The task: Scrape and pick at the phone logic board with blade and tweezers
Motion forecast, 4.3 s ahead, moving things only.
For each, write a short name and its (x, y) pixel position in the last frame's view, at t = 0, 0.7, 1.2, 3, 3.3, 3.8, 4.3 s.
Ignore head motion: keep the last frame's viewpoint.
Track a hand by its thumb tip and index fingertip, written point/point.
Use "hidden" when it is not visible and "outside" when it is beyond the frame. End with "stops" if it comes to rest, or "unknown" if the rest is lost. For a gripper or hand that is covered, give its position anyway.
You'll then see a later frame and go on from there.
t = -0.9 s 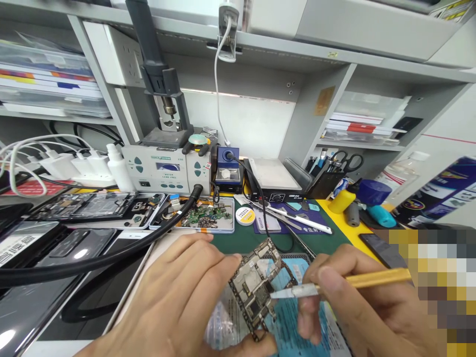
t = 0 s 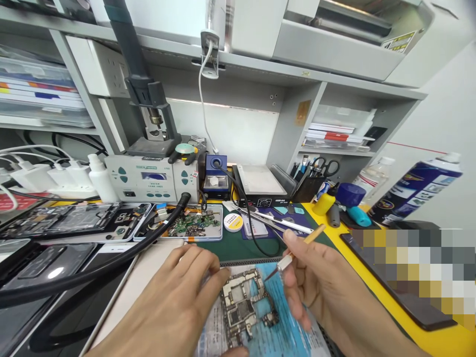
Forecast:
gold-handled craft knife: (296, 251) (295, 257) (297, 257) hidden hidden (310, 237) (291, 244)
left hand: (233, 340)/(229, 286) (234, 307)/(242, 285) (230, 294)/(240, 316) unknown
right hand: (280, 233)/(287, 279) (265, 252)/(279, 290) (268, 249)/(277, 285) unknown

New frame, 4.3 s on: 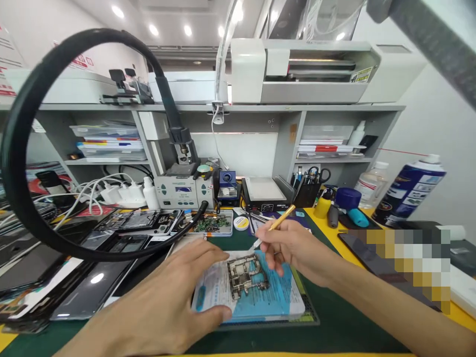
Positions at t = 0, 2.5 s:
phone logic board: (246, 276) (246, 262)
gold-handled craft knife: (272, 228) (296, 261)
left hand: (218, 309)/(228, 264) (223, 277)/(228, 250)
right hand: (251, 230)/(257, 243) (282, 246)/(272, 239)

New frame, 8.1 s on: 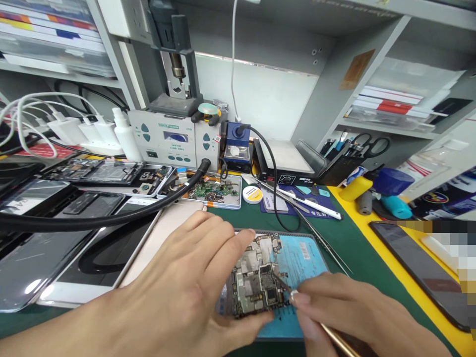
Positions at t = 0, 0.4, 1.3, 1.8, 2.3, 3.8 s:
gold-handled craft knife: (324, 327) (351, 320) (379, 326) (386, 317) (386, 307) hidden
left hand: (262, 295)/(256, 245) (267, 296)/(260, 243) (259, 292)/(265, 247) (261, 297)/(265, 247) (262, 301)/(264, 247) (257, 291)/(260, 251)
right hand: (289, 297)/(291, 293) (287, 286)/(287, 285) (306, 287)/(299, 301) (278, 275)/(285, 276) (274, 270)/(283, 270) unknown

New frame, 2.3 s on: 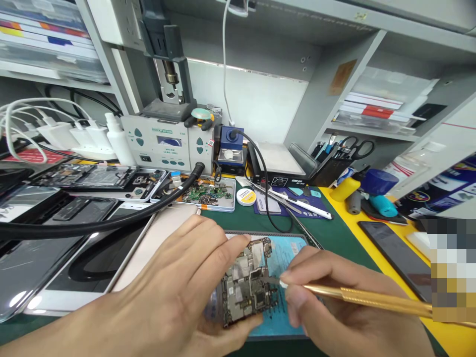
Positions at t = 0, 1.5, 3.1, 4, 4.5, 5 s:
phone logic board: (248, 283) (249, 283) (251, 289) (253, 290) stops
gold-handled craft knife: (361, 298) hidden (364, 300) (346, 280) (337, 271) (336, 269)
left hand: (253, 300)/(254, 247) (247, 291)/(250, 251) (250, 304)/(251, 252) (258, 322)/(254, 253) (261, 328)/(255, 253) (267, 338)/(253, 253)

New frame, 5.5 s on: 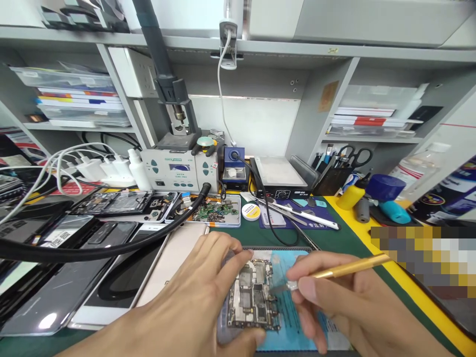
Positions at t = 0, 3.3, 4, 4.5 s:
phone logic board: (252, 294) (257, 307) (252, 286) (251, 279)
gold-handled craft knife: (333, 273) (332, 255) (322, 264) (319, 264)
left hand: (245, 327)/(254, 262) (152, 341)/(165, 293) (229, 308)/(249, 261) (239, 300)/(248, 253)
right hand: (293, 275)/(289, 286) (286, 252)/(285, 266) (287, 271)/(283, 284) (284, 266)/(279, 275)

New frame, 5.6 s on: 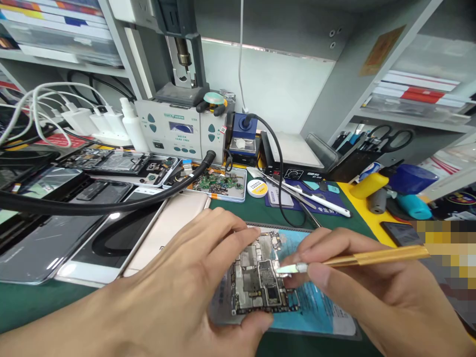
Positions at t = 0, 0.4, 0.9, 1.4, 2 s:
phone logic board: (259, 273) (258, 278) (254, 281) (254, 283) (252, 265)
gold-handled craft knife: (353, 261) (353, 268) (347, 272) (352, 283) (379, 273)
left hand: (247, 303)/(271, 241) (246, 307)/(269, 244) (245, 301)/(255, 260) (249, 294)/(257, 252) (251, 278)/(255, 226)
right hand: (299, 258)/(299, 269) (300, 266)/(297, 284) (295, 269)/(291, 282) (297, 275)/(290, 283) (314, 255)/(310, 249)

